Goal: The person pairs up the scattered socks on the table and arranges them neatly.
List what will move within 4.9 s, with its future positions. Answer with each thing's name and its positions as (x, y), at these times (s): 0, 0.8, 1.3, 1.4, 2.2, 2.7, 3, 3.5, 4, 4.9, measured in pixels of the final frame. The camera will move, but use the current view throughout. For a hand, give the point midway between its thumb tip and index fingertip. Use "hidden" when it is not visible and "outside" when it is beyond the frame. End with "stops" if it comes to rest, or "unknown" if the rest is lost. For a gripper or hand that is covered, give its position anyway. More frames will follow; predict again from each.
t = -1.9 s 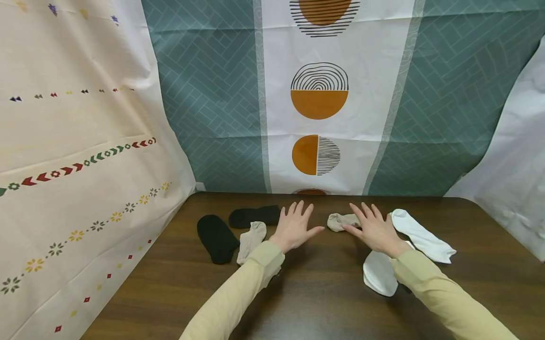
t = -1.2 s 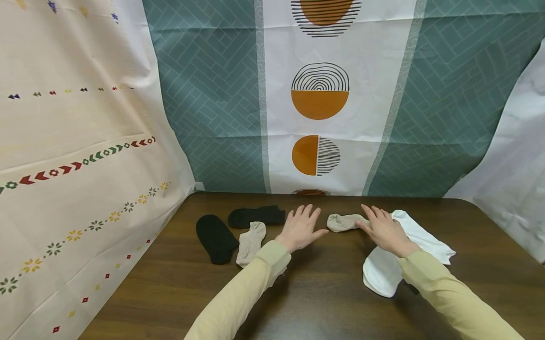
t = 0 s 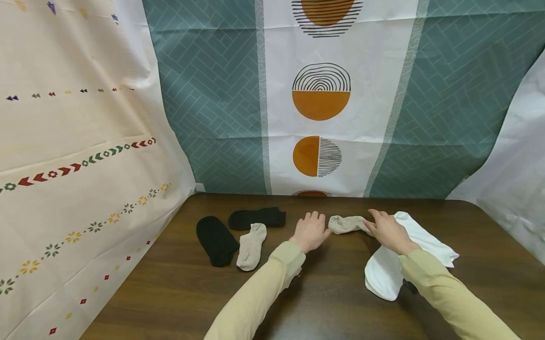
right hand: (366, 217) (365, 219) (366, 223) (366, 223) (365, 231) (364, 229) (364, 229) (367, 229) (367, 228) (360, 226)

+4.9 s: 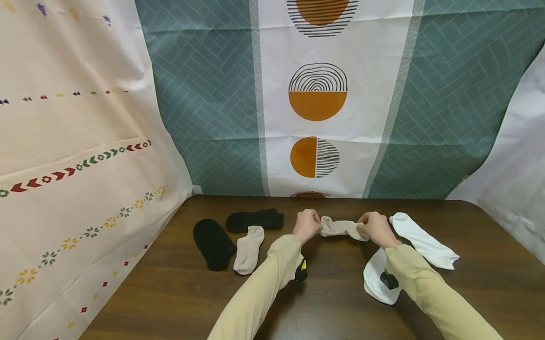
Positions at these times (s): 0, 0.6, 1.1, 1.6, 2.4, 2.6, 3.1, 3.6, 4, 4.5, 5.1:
beige ankle sock: (342, 228) (334, 232) (327, 237) (326, 244) (316, 251) (317, 253) (316, 256) (316, 259) (312, 260) stops
left hand: (317, 227) (307, 226) (304, 228) (301, 231) (295, 239) (295, 240) (294, 243) (294, 245) (293, 247) (291, 249) (287, 243)
right hand: (358, 228) (349, 228) (344, 230) (342, 234) (338, 241) (338, 242) (337, 244) (336, 246) (336, 248) (337, 250) (335, 244)

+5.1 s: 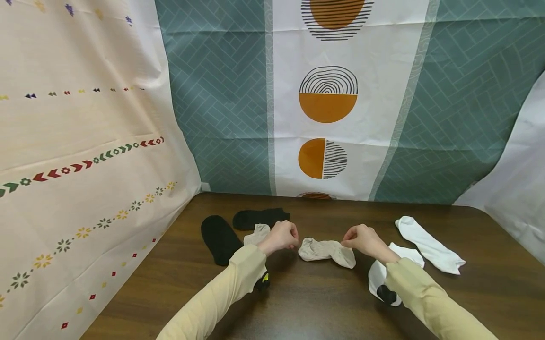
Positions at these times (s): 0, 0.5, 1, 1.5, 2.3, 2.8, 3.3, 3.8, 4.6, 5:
beige ankle sock: (257, 235) (257, 235) (257, 235) (257, 235) (257, 235) (257, 235) (258, 246) (268, 246) (263, 248) (267, 250)
left hand: (294, 242) (284, 239) (269, 236) (254, 236) (244, 244) (248, 252) (249, 251) (254, 248) (244, 252) (243, 254)
right hand: (341, 245) (336, 241) (329, 236) (319, 231) (284, 233) (267, 237) (266, 243) (271, 242) (271, 233) (277, 234)

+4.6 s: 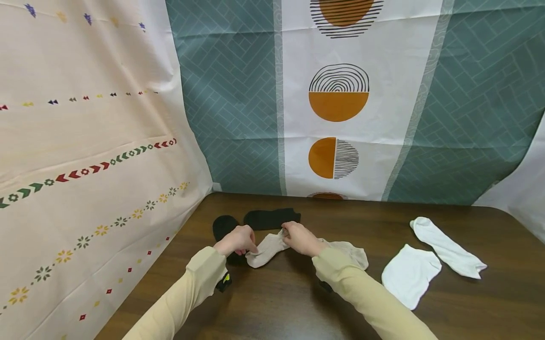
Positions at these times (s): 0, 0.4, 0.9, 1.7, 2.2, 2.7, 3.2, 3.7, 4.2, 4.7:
beige ankle sock: (269, 247) (273, 250) (274, 250) (276, 249) (277, 245) (280, 239) (283, 239) (288, 237) (294, 235) (303, 234)
left hand: (253, 251) (253, 254) (256, 253) (256, 250) (257, 244) (260, 237) (263, 235) (268, 231) (274, 227) (280, 225)
right hand: (281, 233) (286, 234) (289, 235) (291, 237) (295, 237) (298, 232) (301, 231) (307, 230) (313, 229) (321, 228)

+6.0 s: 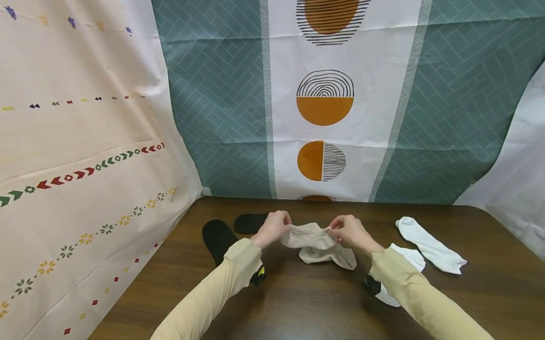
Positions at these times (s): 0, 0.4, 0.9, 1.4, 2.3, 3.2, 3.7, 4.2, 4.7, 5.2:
beige ankle sock: (329, 255) (329, 255) (329, 255) (329, 255) (329, 255) (329, 255) (329, 255) (328, 258) (328, 250) (326, 241)
beige ankle sock: (308, 236) (313, 238) (321, 241) (324, 245) (327, 250) (328, 250) (328, 250) (328, 249) (326, 243) (325, 235)
left hand: (285, 228) (291, 229) (299, 231) (303, 234) (306, 240) (311, 245) (313, 256) (312, 257) (311, 253) (312, 246)
right hand: (328, 232) (333, 234) (340, 238) (344, 242) (349, 251) (340, 248) (339, 257) (338, 259) (336, 251) (336, 243)

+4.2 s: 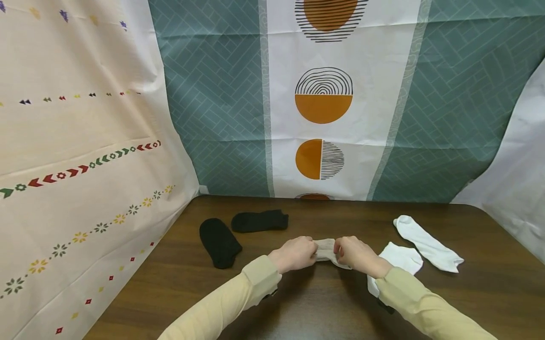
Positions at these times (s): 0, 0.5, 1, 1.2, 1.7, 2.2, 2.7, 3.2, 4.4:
beige ankle sock: (329, 259) (327, 251) (325, 243) (324, 239) (323, 231) (324, 225) (324, 222) stops
beige ankle sock: (326, 248) (324, 241) (323, 234) (322, 231) (321, 223) (321, 218) (321, 215) stops
left hand: (310, 256) (309, 252) (310, 245) (310, 242) (310, 236) (311, 229) (312, 226) stops
right hand: (336, 258) (334, 250) (335, 242) (334, 238) (333, 230) (333, 226) (333, 224) (333, 223) (333, 218)

